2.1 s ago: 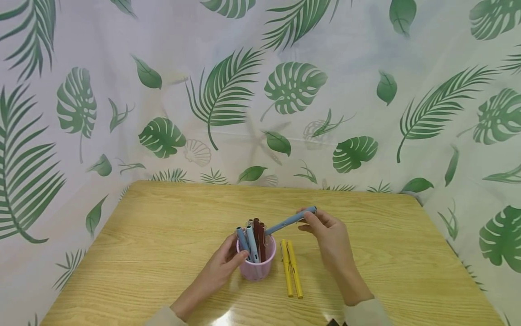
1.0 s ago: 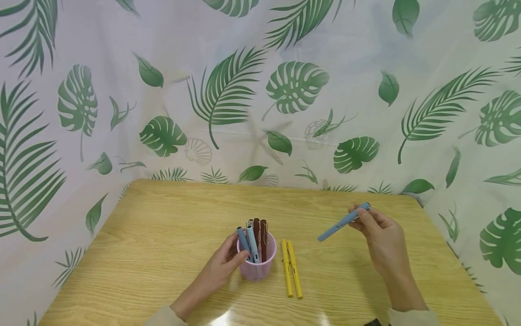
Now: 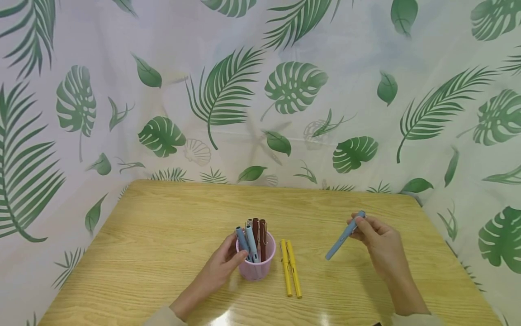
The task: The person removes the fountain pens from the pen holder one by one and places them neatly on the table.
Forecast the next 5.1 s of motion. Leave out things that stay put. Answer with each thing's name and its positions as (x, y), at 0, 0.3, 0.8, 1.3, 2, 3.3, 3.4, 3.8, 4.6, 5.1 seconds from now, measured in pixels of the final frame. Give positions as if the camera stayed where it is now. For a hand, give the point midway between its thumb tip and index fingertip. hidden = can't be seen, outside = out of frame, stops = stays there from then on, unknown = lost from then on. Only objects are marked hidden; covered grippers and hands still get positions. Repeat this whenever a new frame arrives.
blue fountain pen: (345, 235) (340, 239) (342, 247) (338, 256) (321, 268) (306, 268) (304, 268) (302, 269) (299, 273) (299, 273)
right hand: (352, 214) (346, 218) (342, 221) (335, 228) (321, 235) (306, 236) (306, 236) (305, 236) (307, 231) (296, 224)

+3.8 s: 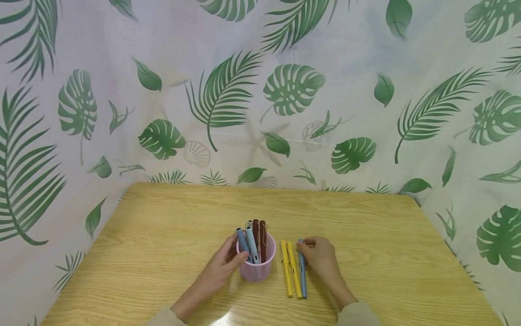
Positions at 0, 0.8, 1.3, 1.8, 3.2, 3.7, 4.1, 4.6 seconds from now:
dark red fountain pen: (263, 242) (263, 242) (263, 242) (263, 242) (267, 238) (274, 236) (281, 232) (295, 227)
right hand: (305, 237) (307, 232) (296, 224) (278, 221) (277, 221) (289, 217) (299, 215) (315, 212)

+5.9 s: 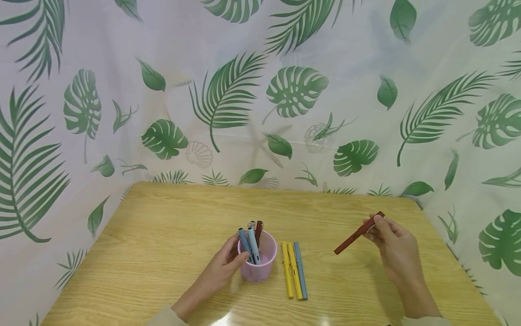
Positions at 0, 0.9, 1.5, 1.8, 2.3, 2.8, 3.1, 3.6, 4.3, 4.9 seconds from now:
dark red fountain pen: (359, 233) (350, 243) (337, 253) (330, 260) (321, 265) (317, 268) (315, 270) (312, 269) (313, 271) (307, 265)
right hand: (369, 214) (356, 218) (339, 226) (332, 230) (323, 236) (319, 240) (315, 238) (311, 238) stops

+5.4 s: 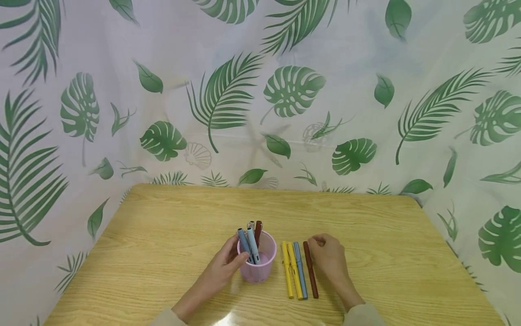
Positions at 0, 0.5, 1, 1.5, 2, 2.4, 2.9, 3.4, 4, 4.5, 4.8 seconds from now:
dark red fountain pen: (258, 234) (258, 234) (258, 234) (258, 234) (258, 234) (258, 234) (264, 237) (267, 237) (274, 235) (284, 229) (293, 225)
right hand: (314, 233) (308, 226) (294, 221) (276, 219) (267, 222) (265, 223) (273, 222) (279, 221) (292, 218) (306, 215) (314, 211)

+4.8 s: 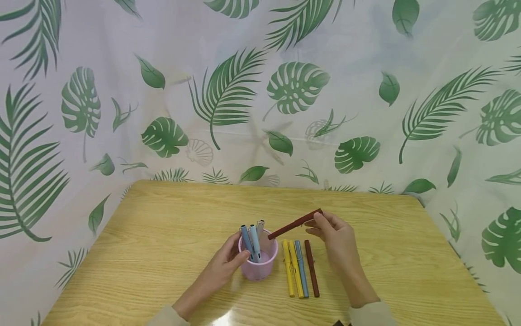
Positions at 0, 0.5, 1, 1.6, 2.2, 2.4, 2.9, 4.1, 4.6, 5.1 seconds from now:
dark red fountain pen: (295, 224) (315, 225) (340, 231) (357, 237) (348, 245) (346, 248) (336, 258) (327, 266) (324, 268) (325, 271)
right hand: (317, 210) (333, 207) (354, 210) (366, 214) (356, 220) (351, 223) (340, 228) (328, 236) (325, 238) (324, 239)

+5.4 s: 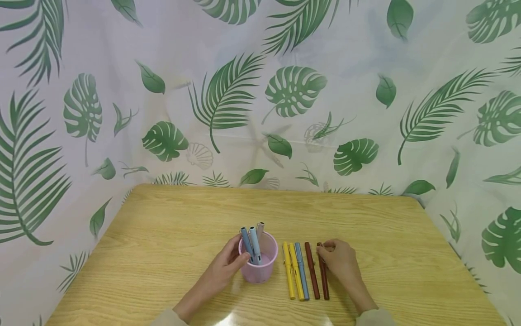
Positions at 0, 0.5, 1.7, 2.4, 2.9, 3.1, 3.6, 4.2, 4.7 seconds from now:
gray fountain pen: (260, 234) (260, 234) (260, 234) (260, 234) (259, 234) (260, 234) (260, 235) (267, 238) (274, 236)
right hand: (324, 241) (328, 238) (295, 222) (272, 220) (266, 222) (265, 224) (265, 224) (277, 222) (290, 219)

